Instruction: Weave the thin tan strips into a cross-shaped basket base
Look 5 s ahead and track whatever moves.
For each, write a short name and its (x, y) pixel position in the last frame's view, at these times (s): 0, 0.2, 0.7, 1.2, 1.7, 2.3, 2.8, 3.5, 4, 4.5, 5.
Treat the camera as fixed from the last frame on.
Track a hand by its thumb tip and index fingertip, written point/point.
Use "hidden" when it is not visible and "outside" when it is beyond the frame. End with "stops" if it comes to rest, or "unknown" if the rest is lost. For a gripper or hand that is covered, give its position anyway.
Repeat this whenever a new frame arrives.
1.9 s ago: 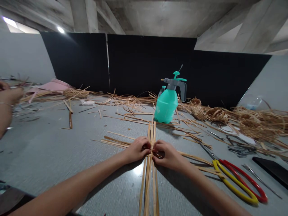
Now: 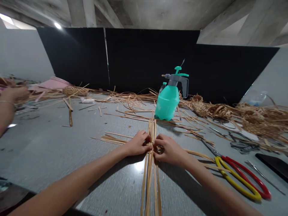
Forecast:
right hand: (154, 153)/(155, 152) (154, 154)/(154, 152) (155, 153)/(155, 153) (157, 141)/(156, 143) (155, 143)/(156, 144) (155, 140)/(157, 143) (155, 142)/(157, 143) (152, 141)/(153, 144) unknown

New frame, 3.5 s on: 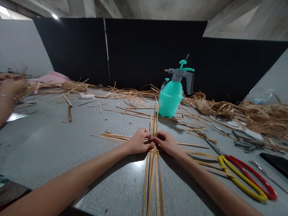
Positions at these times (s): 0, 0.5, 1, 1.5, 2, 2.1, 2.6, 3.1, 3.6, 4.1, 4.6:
left hand: (153, 147)/(151, 145) (152, 145)/(151, 144) (150, 142)/(150, 147) (150, 142)/(151, 143) (149, 142)/(152, 144) (151, 144)/(152, 144) (154, 147)/(152, 144) (154, 147)/(152, 145) (155, 152)/(159, 146) (154, 154)/(160, 142) (153, 153)/(160, 142)

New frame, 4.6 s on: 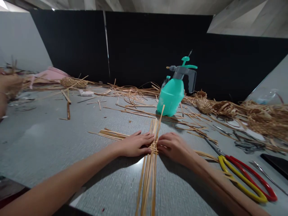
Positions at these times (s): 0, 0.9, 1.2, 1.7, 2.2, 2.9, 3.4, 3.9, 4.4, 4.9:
cross-shaped woven base of tan strips: (153, 147) (170, 133) (167, 148) (162, 148) stops
left hand: (152, 153)/(159, 141) (150, 140)/(150, 135) (161, 156)/(165, 155) (160, 151)/(167, 155) (161, 151)/(166, 155) (158, 152)/(164, 151) (159, 148)/(161, 147) (160, 147)/(158, 144) (161, 148)/(159, 145) (162, 152)/(163, 143)
right hand: (157, 147)/(157, 149) (176, 144)/(177, 148) (176, 152)/(170, 155) (167, 150)/(164, 155) (167, 152)/(167, 157) (168, 145)/(162, 149) (166, 142)/(164, 143) (163, 143)/(160, 143) stops

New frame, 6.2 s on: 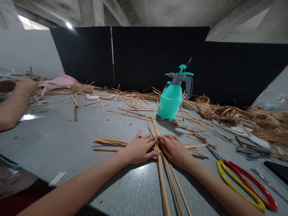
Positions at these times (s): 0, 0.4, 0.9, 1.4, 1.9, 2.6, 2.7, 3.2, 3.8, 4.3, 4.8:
left hand: (160, 156)/(159, 144) (159, 157)/(159, 143) (159, 161)/(162, 147) stops
right hand: (161, 145)/(157, 140) (161, 145)/(154, 140) (161, 146)/(155, 139) (160, 147)/(156, 135) (162, 154)/(157, 139) (168, 169)/(157, 151) (167, 170)/(154, 156) (168, 166)/(152, 160) (172, 153)/(158, 157) (178, 154)/(176, 156) (180, 154)/(176, 160)

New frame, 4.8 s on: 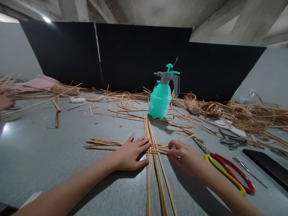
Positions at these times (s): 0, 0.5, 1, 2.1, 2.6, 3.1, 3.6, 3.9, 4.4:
left hand: (150, 164)/(154, 145) (150, 164)/(154, 144) (150, 164)/(154, 145) (150, 163)/(154, 145) (150, 164)/(154, 145) (148, 162)/(155, 149) (144, 158)/(149, 164) (143, 158)/(146, 164) (145, 157)/(147, 162)
right hand: (171, 153)/(168, 160) (170, 149)/(166, 154) (169, 151)/(166, 153) (169, 154)/(163, 157) (169, 151)/(161, 153) (161, 152)/(156, 145) (156, 165)/(153, 166) (152, 164)/(153, 166) (149, 165)/(152, 167)

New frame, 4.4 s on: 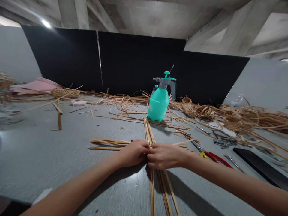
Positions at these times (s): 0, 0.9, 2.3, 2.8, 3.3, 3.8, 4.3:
left hand: (147, 155)/(149, 160) (154, 151)/(153, 152) (152, 153)/(154, 155) (150, 153)/(150, 156) (144, 154)/(149, 160) (145, 154)/(148, 159) (149, 155)/(149, 158)
right hand: (151, 162)/(153, 165) (157, 154)/(153, 155) (199, 142)/(201, 145) (166, 151)/(161, 152) (152, 164)/(154, 165) (154, 157)/(156, 158) (197, 141)/(198, 143)

